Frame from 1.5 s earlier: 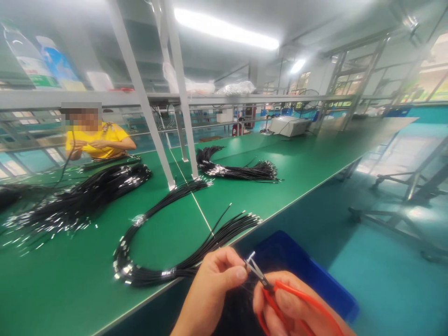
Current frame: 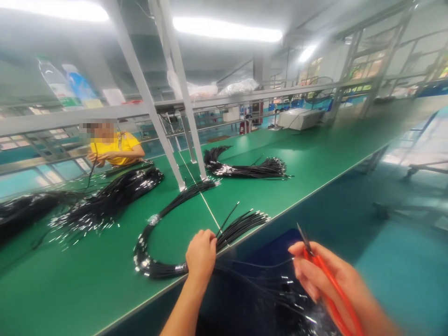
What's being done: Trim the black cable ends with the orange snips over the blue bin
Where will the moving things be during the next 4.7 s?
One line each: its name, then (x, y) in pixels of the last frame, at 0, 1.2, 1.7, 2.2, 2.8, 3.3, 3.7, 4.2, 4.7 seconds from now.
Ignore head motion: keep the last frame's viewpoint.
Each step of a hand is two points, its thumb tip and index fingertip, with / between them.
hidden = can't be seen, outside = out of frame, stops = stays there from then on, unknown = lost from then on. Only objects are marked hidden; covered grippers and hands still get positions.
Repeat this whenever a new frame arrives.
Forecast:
orange-handled snips: (322, 277) (312, 267) (309, 280) (306, 279) (301, 280) (299, 272) (299, 273) (299, 272) (293, 273)
black cable: (216, 237) (270, 245) (274, 269) (272, 269) (268, 268) (265, 264) (269, 259) (262, 259) (259, 257)
left hand: (212, 238)/(215, 241) (259, 248)/(265, 242) (271, 270)/(271, 281) (272, 270)/(270, 278) (270, 257)/(267, 264) (256, 255)/(265, 252) (270, 251)/(268, 254) (263, 263)/(264, 264) (262, 259)/(258, 266)
right hand: (293, 255)/(291, 252) (286, 246)/(288, 241) (282, 257)/(290, 249) (281, 258)/(283, 252) (275, 263)/(277, 255) (275, 255)/(277, 249) (276, 257)/(279, 250) (277, 255)/(278, 253) (266, 249)/(273, 250)

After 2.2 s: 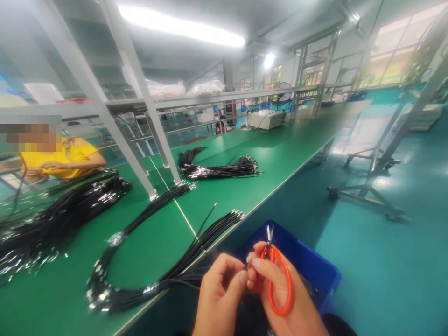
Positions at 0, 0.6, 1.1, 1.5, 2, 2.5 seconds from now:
orange-handled snips: (276, 270) (271, 273) (269, 266) (268, 267) (268, 265) (264, 267)
black cable: (246, 267) (241, 268) (239, 265) (241, 259) (236, 260) (233, 258)
left hand: (247, 268)/(246, 277) (243, 257)/(241, 264) (231, 257)/(240, 251) (242, 250)/(241, 254) (238, 264)/(239, 264) (235, 261)/(233, 268)
right hand: (253, 255)/(256, 247) (247, 261)/(250, 253) (247, 254)/(249, 247) (247, 256)/(250, 248) (248, 253)/(250, 250) (238, 249)/(246, 248)

